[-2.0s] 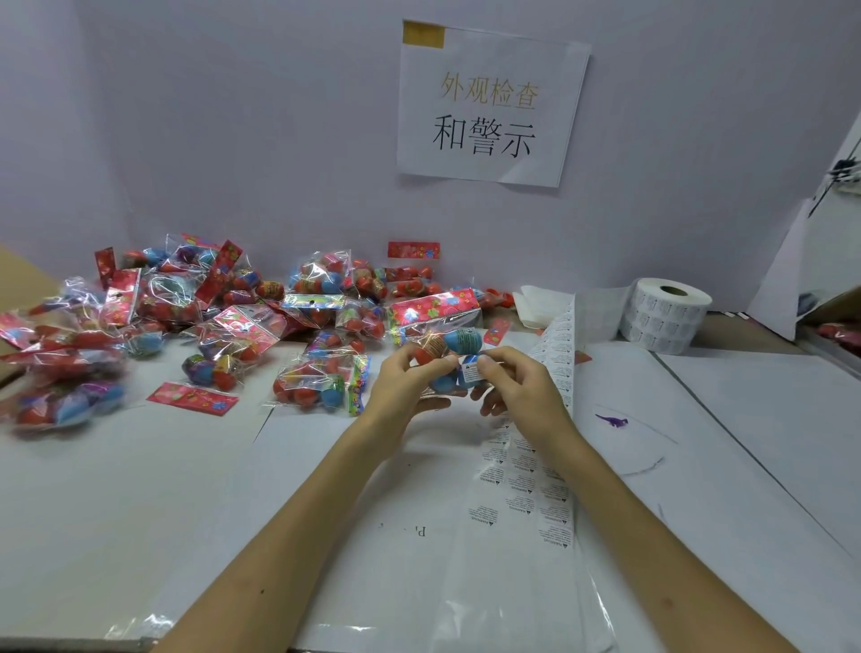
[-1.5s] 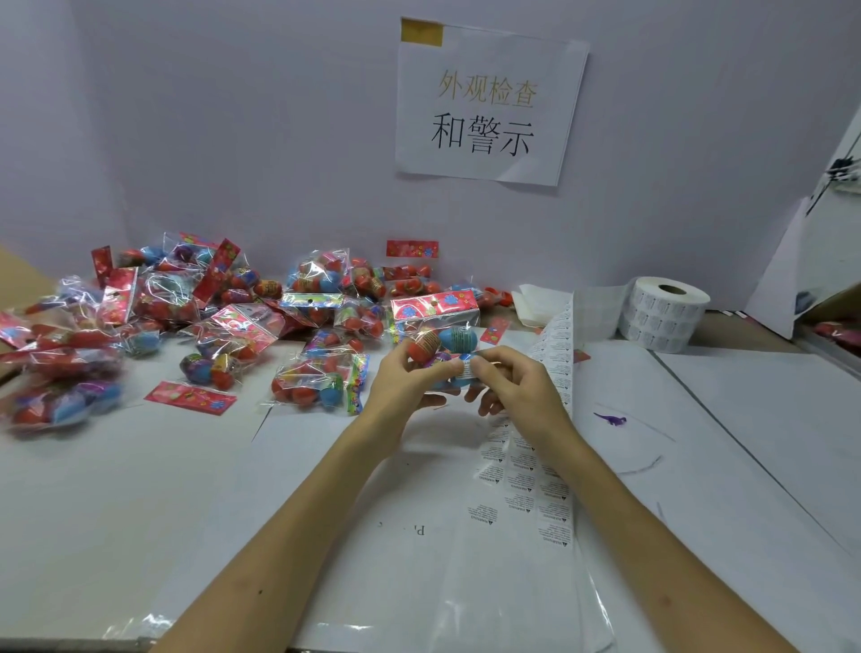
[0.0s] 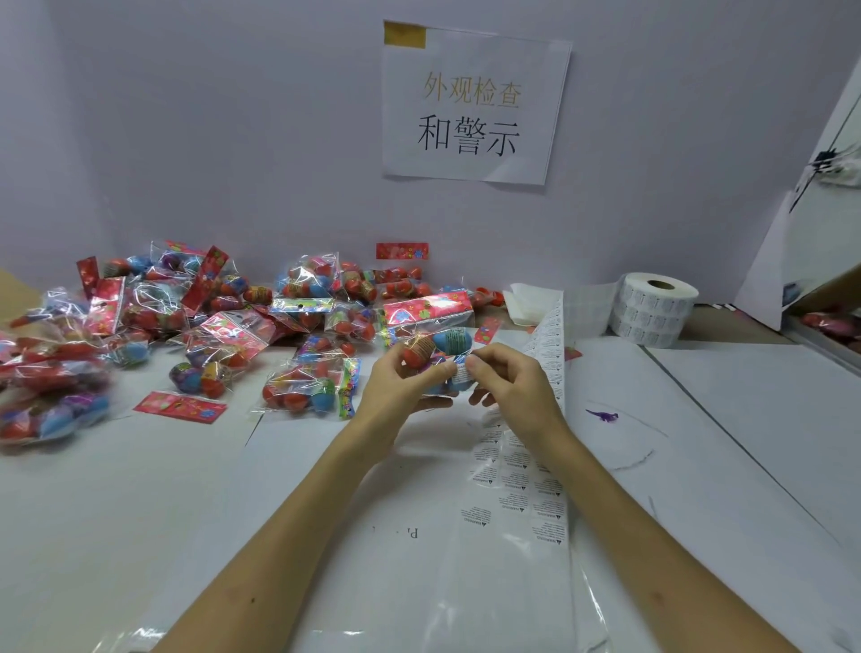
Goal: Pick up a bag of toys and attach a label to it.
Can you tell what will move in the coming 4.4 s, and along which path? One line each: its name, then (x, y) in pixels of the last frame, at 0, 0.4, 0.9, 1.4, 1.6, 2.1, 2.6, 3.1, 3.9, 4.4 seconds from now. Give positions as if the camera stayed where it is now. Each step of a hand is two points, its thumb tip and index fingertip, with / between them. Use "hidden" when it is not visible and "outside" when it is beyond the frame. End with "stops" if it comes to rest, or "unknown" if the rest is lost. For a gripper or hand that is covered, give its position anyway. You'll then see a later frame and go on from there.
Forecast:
toy egg bag with red header: (433, 345) (438, 350) (440, 350) (430, 345) (427, 341) (433, 342) (432, 344) (429, 331) (461, 369) (440, 363)
left hand: (454, 364)/(442, 347) (457, 367)/(448, 350) (465, 376)/(451, 351) (447, 357)/(443, 350) (444, 355)/(437, 347) (450, 353)/(439, 340) (444, 350)/(435, 346) (448, 353)/(441, 339) (469, 378)/(470, 370) (460, 372)/(448, 339)
right hand: (468, 359)/(463, 365) (464, 357)/(465, 372) (473, 347)/(468, 369) (459, 358)/(456, 359) (464, 364)/(454, 357) (456, 365)/(457, 364) (464, 361)/(459, 362) (440, 392)/(435, 365) (479, 358)/(476, 360) (471, 349)/(476, 338)

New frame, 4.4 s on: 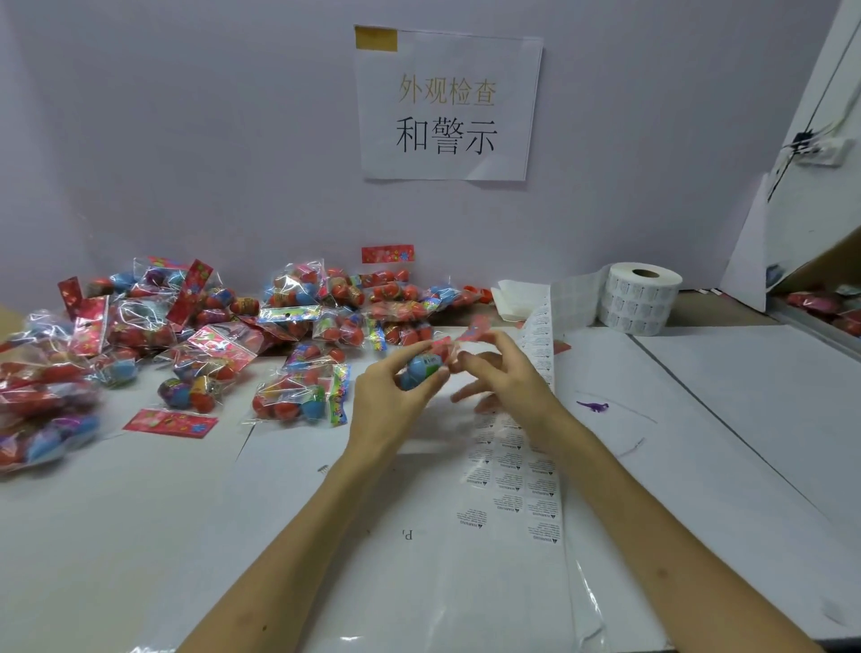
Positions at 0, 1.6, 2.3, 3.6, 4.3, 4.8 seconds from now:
toy egg bag with red header: (428, 364) (501, 376) hidden hidden hidden hidden
toy egg bag with blue-green header: (396, 312) (396, 312) (396, 312) (399, 299) (398, 361) (444, 385)
right hand: (458, 348)/(463, 337) (522, 352)/(518, 351) (643, 280)/(636, 270) (413, 308)/(416, 312) (448, 405)/(422, 347) (455, 360)/(453, 355)

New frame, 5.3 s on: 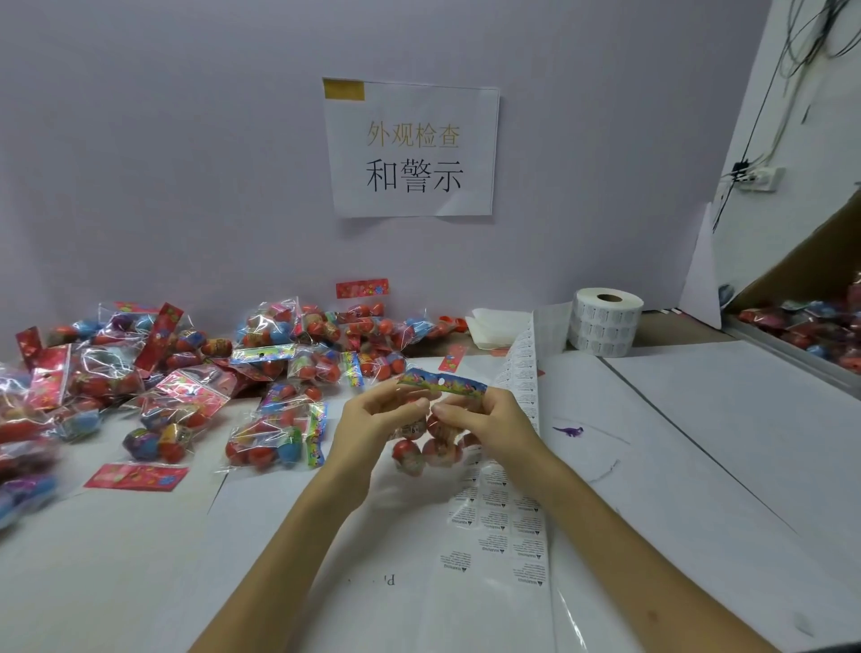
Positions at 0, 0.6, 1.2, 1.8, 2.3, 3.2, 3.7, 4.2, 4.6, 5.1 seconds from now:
toy egg bag with blue-green header: (433, 424) (434, 430) (421, 437) (376, 408) stops
long strip of warning labels: (503, 493) (503, 493) (503, 493) (463, 469) (497, 422) (460, 424) stops
small white warning sticker: (456, 560) (456, 560) (456, 560) (456, 560) (456, 560) (456, 560) (431, 412) (429, 419) (432, 417) (435, 415)
left hand: (427, 404)/(434, 391) (418, 398)/(421, 390) (401, 398)/(409, 392) (373, 384)/(354, 369) (466, 427)/(445, 467) (440, 422)/(446, 415) (430, 399)/(442, 421) (428, 404)/(440, 427) (426, 409)/(447, 428) (424, 416)/(442, 434)
right hand: (433, 408)/(432, 404) (430, 404)/(432, 401) (439, 403)/(446, 392) (464, 407)/(462, 401) (507, 356)/(501, 367) (438, 416)/(437, 403) (439, 417)/(441, 410) (447, 432)/(433, 430) (429, 429)/(430, 407) (443, 416)/(441, 417)

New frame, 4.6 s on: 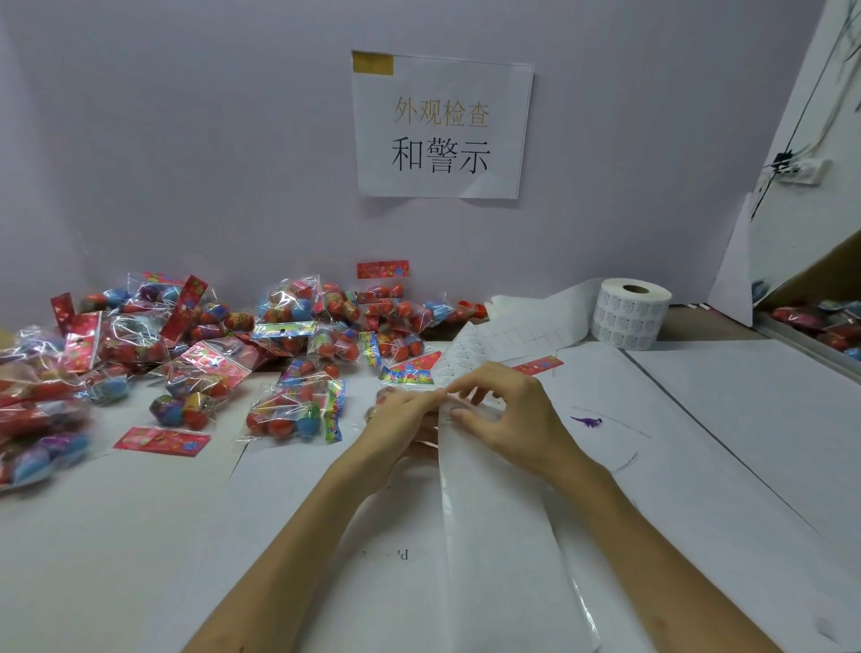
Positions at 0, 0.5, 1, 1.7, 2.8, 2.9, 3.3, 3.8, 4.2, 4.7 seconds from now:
toy egg bag with blue-green header: (393, 390) (393, 390) hidden hidden (419, 383) (420, 376) (416, 356) (451, 347) (391, 344) (393, 343)
long strip of warning labels: (482, 411) (479, 412) (514, 461) stops
small white warning sticker: (451, 399) (455, 397) (454, 357) (456, 381) (467, 345) (468, 339) (499, 331) (507, 318) (456, 339) (435, 352)
left hand: (444, 391)/(464, 411) (442, 398)/(459, 417) (440, 361)/(456, 379) (450, 380)/(455, 387) (404, 394)/(382, 369) (402, 393)/(395, 373) (411, 375)/(416, 370) (447, 378)/(443, 363) (411, 364)/(422, 358) (413, 362)/(422, 354)
right hand: (447, 410)/(449, 389) (462, 398)/(460, 399) (488, 358)/(456, 355) (459, 382)/(462, 384) (446, 401)/(467, 344) (444, 398)/(467, 338) (465, 378)/(491, 328) (464, 381)/(503, 320) (477, 375)/(456, 343) (463, 391)/(436, 359)

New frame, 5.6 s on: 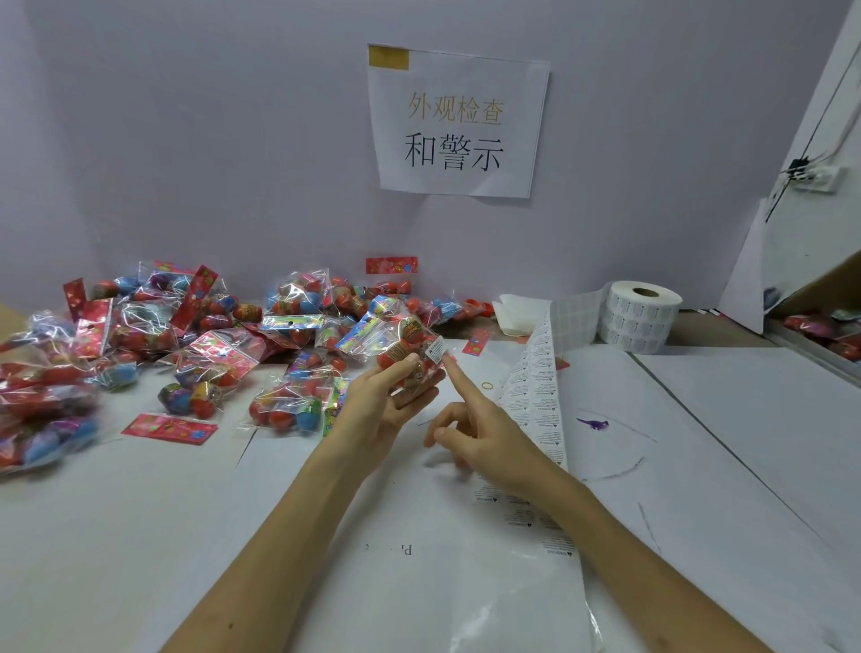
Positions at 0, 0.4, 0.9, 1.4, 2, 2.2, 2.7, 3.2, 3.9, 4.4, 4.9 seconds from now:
toy egg bag with blue-green header: (396, 343) (400, 346) (419, 346) (435, 350) (433, 355) stops
small white warning sticker: (437, 350) (440, 351) (456, 365) (469, 383) (463, 385) (460, 390) (460, 377) (457, 375) (454, 396) (459, 382) (455, 380)
left hand: (420, 357)/(422, 349) (425, 361)/(427, 357) (434, 365)/(443, 359) (463, 377)/(455, 369) (452, 371)/(451, 366) (454, 374)/(453, 370) (470, 388)/(458, 368) (460, 386)/(458, 368) (444, 381)/(446, 378) (451, 385)/(456, 376) (443, 380)/(453, 373)
right hand: (433, 428)/(441, 347) (429, 431)/(449, 346) (481, 371)/(466, 359) (460, 378)/(464, 369) (476, 368)/(459, 378) (465, 373)/(460, 380) (465, 375)/(461, 377) (465, 384)/(464, 368) (458, 382)/(456, 380) (474, 372)/(460, 383) (462, 387)/(459, 371)

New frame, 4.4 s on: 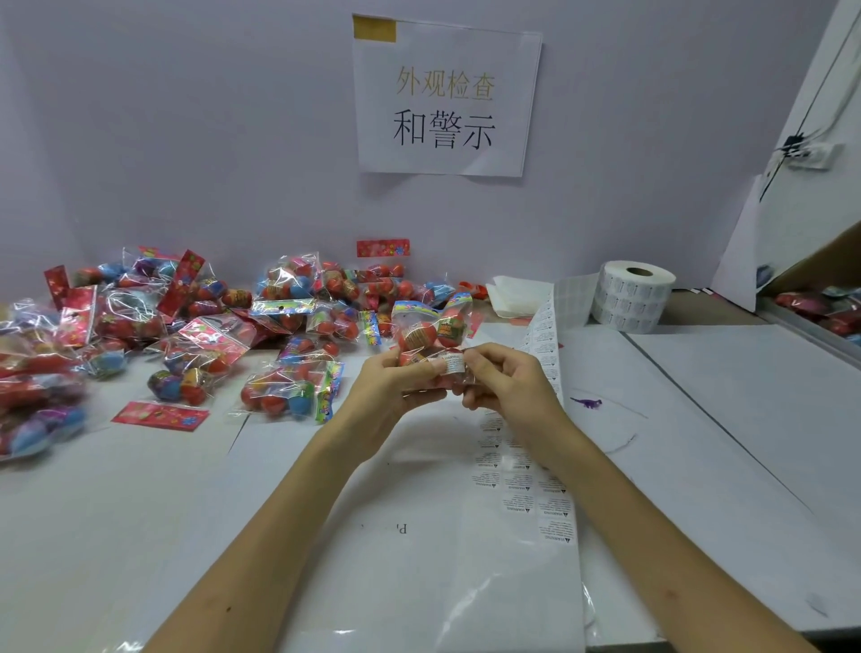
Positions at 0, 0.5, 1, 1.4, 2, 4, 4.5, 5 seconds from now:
right hand: (467, 353)/(453, 364) (455, 368)/(452, 352) (449, 367)/(449, 361) (457, 365)/(445, 364) (446, 379)/(445, 350) (719, 333)/(705, 334) (474, 294)/(470, 272) (372, 342)/(388, 268)

